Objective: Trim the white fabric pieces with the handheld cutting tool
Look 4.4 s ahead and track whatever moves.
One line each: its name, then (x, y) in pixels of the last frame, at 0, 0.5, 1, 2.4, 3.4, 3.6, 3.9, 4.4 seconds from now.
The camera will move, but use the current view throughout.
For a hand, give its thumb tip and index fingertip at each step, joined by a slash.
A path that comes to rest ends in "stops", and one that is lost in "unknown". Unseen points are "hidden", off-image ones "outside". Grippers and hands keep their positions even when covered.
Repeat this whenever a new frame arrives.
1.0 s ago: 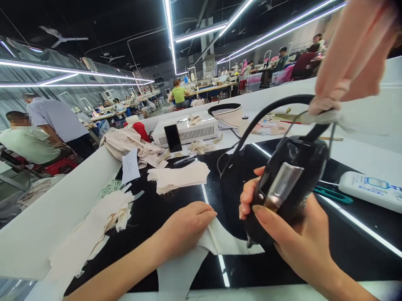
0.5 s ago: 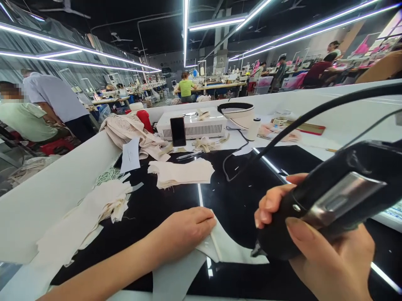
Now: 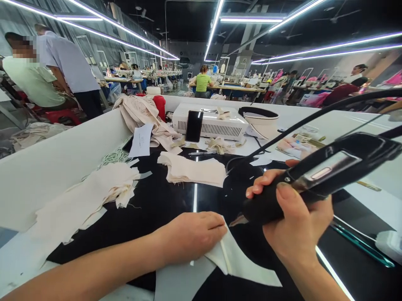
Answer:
black handheld cutting tool: (317, 177) (319, 179) (340, 187) (272, 189) (308, 215) (305, 212) (288, 202) (286, 198)
white fabric piece: (217, 258) (219, 259) (219, 258) (223, 251) (214, 226) stops
left hand: (216, 235)/(224, 234) (216, 235)/(226, 234) (216, 235)/(224, 236) (224, 251)/(229, 249) (243, 270)/(242, 264) (237, 268)/(240, 264) (235, 268)/(240, 265) (234, 263)/(242, 263)
right hand: (269, 177)/(289, 164) (264, 180)/(284, 167) (282, 186)/(302, 172) (274, 196)/(291, 194) (312, 231)/(332, 232) (315, 229)/(335, 233) (300, 216)/(319, 217) (292, 211)/(311, 211)

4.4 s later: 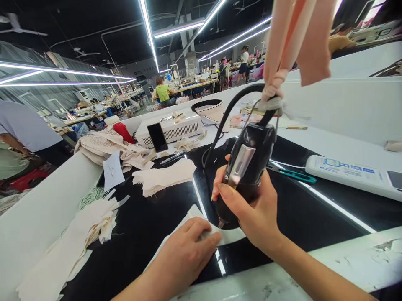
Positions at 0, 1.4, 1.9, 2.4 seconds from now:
black handheld cutting tool: (246, 167) (223, 159) (206, 145) (206, 145)
white fabric piece: (192, 216) (201, 235) (189, 229) (165, 216)
left hand: (214, 241)/(223, 238) (208, 224)/(208, 223) (191, 203)/(185, 203) unknown
right hand: (213, 181)/(228, 175) (217, 178)/(232, 153) (205, 243)/(199, 230) (176, 223)/(167, 225)

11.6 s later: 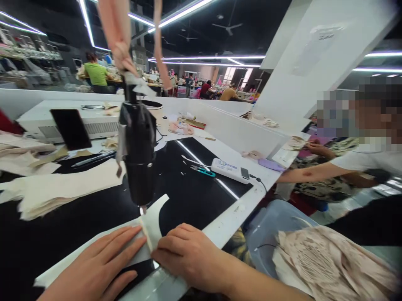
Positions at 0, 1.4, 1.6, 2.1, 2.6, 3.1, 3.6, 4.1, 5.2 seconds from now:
black handheld cutting tool: (139, 150) (200, 155) (205, 181) (202, 190) (203, 188) (201, 185) (201, 191) stops
white fabric piece: (135, 244) (126, 247) (118, 241) (111, 244) (112, 241) (104, 245) (108, 243) stops
left hand: (135, 271)/(148, 238) (146, 270)/(148, 248) (153, 272)/(149, 258) (156, 251)/(148, 268) (159, 251)/(156, 259) (160, 245)/(154, 244) (152, 247)/(161, 249) (149, 258)/(159, 254) (147, 263)/(158, 257)
right hand: (157, 258)/(154, 256) (140, 184)/(169, 168) (153, 205)/(170, 172) (145, 228)/(163, 185) (143, 230)/(163, 186) (142, 227)/(162, 186) (138, 232)/(164, 187) (147, 225)/(165, 187) (150, 223)/(168, 187)

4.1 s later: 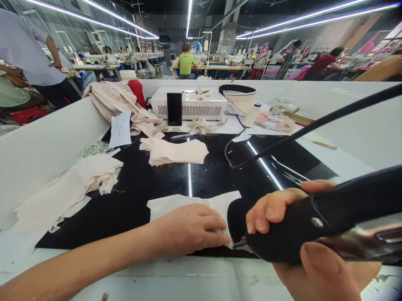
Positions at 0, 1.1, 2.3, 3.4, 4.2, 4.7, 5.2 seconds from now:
black handheld cutting tool: (349, 222) (348, 221) (355, 219) (393, 182) (372, 168) (362, 167) (372, 176)
white fabric piece: (188, 204) (189, 205) (191, 204) (194, 212) (197, 249) stops
left hand: (222, 239)/(229, 241) (220, 242)/(227, 243) (220, 241)/(229, 243) (218, 254)/(225, 258) (235, 232)/(237, 221) (236, 232)/(239, 221) (237, 230)/(240, 222)
right hand: (302, 229)/(305, 189) (308, 230)/(310, 192) (304, 225)/(308, 188) (319, 190)/(325, 166) (311, 177)/(310, 172) (299, 174)/(305, 167) (305, 181)/(312, 177)

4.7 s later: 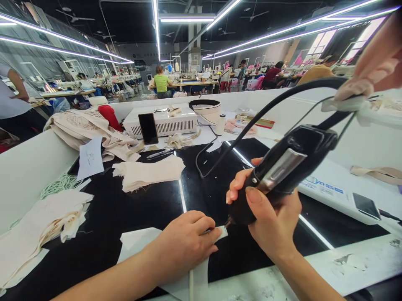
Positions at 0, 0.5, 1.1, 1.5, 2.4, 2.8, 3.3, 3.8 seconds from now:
black handheld cutting tool: (283, 170) (290, 177) (305, 184) (289, 174) (297, 176) (303, 193) (314, 190) (318, 196)
white fabric piece: (182, 280) (183, 280) (189, 289) (190, 291) (191, 289) (192, 290) (192, 287) (197, 286)
left hand: (220, 246)/(221, 233) (220, 244)/(222, 234) (211, 250)/(215, 247) (207, 245)/(214, 248) (206, 244)/(216, 246) (207, 245)/(215, 247) (205, 246)/(216, 246) (191, 254)/(209, 251)
right hand: (243, 184)/(251, 174) (248, 189)/(257, 182) (261, 203)/(270, 177) (248, 189)/(258, 168) (253, 186)/(265, 168) (260, 210)/(265, 179) (268, 203)/(276, 176) (263, 211)/(275, 182)

